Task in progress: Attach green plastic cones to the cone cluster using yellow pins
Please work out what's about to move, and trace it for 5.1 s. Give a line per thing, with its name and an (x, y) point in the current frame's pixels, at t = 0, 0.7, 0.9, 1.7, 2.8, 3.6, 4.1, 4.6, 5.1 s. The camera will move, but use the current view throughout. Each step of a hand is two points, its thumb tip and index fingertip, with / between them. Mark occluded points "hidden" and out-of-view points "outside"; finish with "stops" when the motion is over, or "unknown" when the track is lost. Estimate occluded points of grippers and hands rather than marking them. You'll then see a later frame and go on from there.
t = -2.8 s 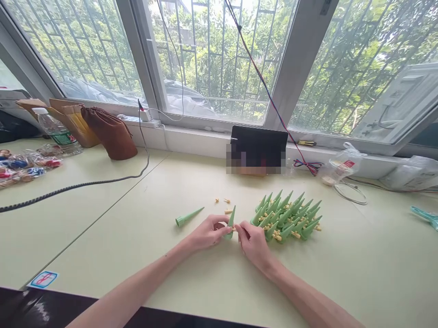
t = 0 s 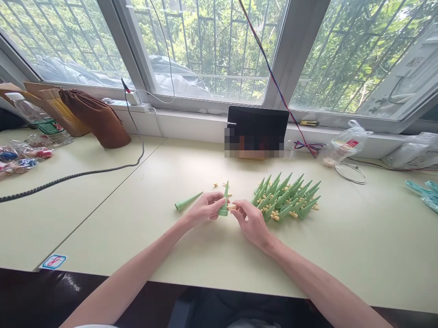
green plastic cone: (224, 202) (225, 202) (225, 203) (229, 207) (230, 203) (224, 211) (226, 213) (228, 212) (231, 211)
left hand: (228, 199)/(228, 207) (228, 199)/(226, 207) (228, 200)/(227, 209) (232, 208)/(236, 211) (231, 207)/(234, 201) (227, 204)/(229, 200) (229, 207)/(233, 199) stops
right hand: (235, 210)/(230, 207) (233, 214)/(229, 213) (233, 214)/(229, 215) (237, 211)/(241, 223) (235, 208)/(236, 216) (234, 211)/(234, 216) (235, 211)/(238, 219) (237, 206)/(241, 216) (240, 203)/(242, 215)

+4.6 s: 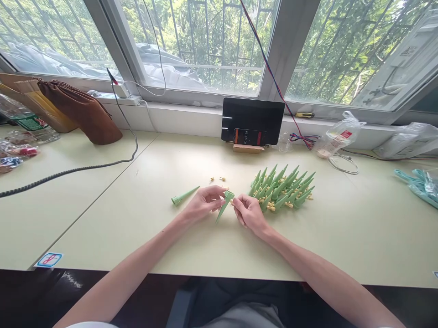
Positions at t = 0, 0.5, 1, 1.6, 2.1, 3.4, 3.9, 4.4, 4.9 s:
green plastic cone: (224, 205) (227, 204) (228, 198) (226, 198) (222, 198) (224, 199) (225, 199) (226, 195) (227, 196)
left hand: (227, 201)/(230, 194) (226, 202)/(230, 191) (226, 198)/(229, 188) (225, 188)/(218, 211) (223, 188)/(221, 207) (222, 203)/(230, 197) (222, 204)/(229, 197) (225, 208)/(231, 192) (227, 209)/(231, 193)
right hand: (233, 198)/(237, 208) (236, 196)/(238, 207) (236, 195)/(237, 206) (234, 200)/(233, 210) (233, 203)/(226, 207) (232, 205)/(224, 205) (231, 206)/(225, 207) (233, 202)/(231, 207) (234, 199)/(235, 208)

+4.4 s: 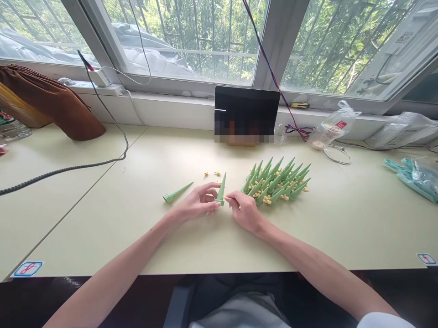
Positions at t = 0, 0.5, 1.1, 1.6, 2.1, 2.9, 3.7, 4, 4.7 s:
left hand: (220, 205)/(225, 188) (222, 205)/(225, 189) (222, 203)/(227, 188) (222, 199)/(227, 190) (223, 199)/(226, 194) (225, 200)/(229, 201) (224, 199)/(223, 208) (223, 196)/(222, 205) (226, 197)/(229, 199)

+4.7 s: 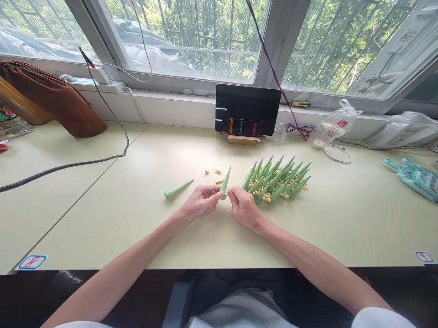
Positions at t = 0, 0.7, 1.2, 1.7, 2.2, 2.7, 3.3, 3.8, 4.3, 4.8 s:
left hand: (226, 194)/(229, 197) (223, 195)/(230, 192) (226, 197)/(230, 195) (227, 198)/(232, 203) (226, 195)/(221, 210) (227, 195)/(222, 209) (227, 197)/(229, 195) (228, 200)/(228, 198) stops
right hand: (230, 194)/(227, 200) (228, 189)/(232, 200) (229, 190)/(232, 202) (228, 196)/(235, 207) (224, 200)/(228, 210) (222, 200)/(226, 208) (226, 199)/(229, 210) stops

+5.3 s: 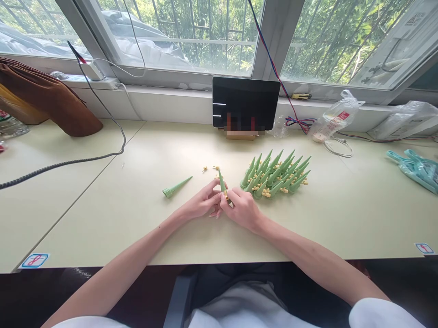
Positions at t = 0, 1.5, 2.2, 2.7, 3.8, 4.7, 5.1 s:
green plastic cone: (222, 184) (210, 195) stops
yellow plastic connector pin: (225, 193) (217, 198) stops
small yellow pin: (205, 169) (205, 169) (205, 169) (204, 169) (223, 185) stops
left hand: (227, 194)/(228, 192) (212, 186)/(213, 178) (198, 177)/(207, 174) (202, 176)/(209, 178) (220, 189)/(225, 192) (203, 178)/(211, 173) (215, 181)/(211, 192)
right hand: (225, 196)/(229, 206) (225, 193)/(228, 200) (227, 192)/(223, 194) (227, 195)/(221, 189) (225, 188)/(222, 182) (226, 189)/(224, 190) (226, 189)/(223, 191)

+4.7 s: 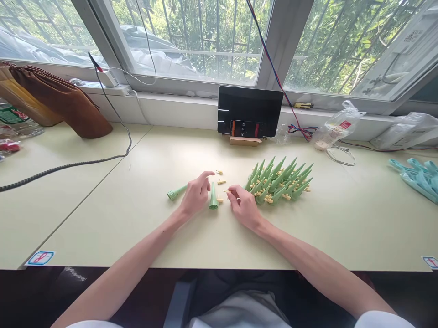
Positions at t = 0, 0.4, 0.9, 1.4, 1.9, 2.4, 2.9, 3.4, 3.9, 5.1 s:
green plastic cone: (214, 198) (214, 198) (217, 200) (214, 187) (215, 187) (217, 187) (218, 188) (218, 189) (215, 192) (216, 193)
yellow plastic connector pin: (220, 201) (220, 201) (223, 199) (220, 188) (219, 189) (220, 190) (222, 191) (222, 192) (221, 195) (222, 195)
left hand: (207, 181)/(215, 177) (219, 185)/(214, 196) (222, 189)/(214, 199) (218, 188)/(218, 187) (217, 188)/(221, 184) (219, 190)/(220, 172) (221, 189)/(222, 178) (224, 190)/(224, 190) (222, 198)/(223, 198) (222, 198)/(225, 199)

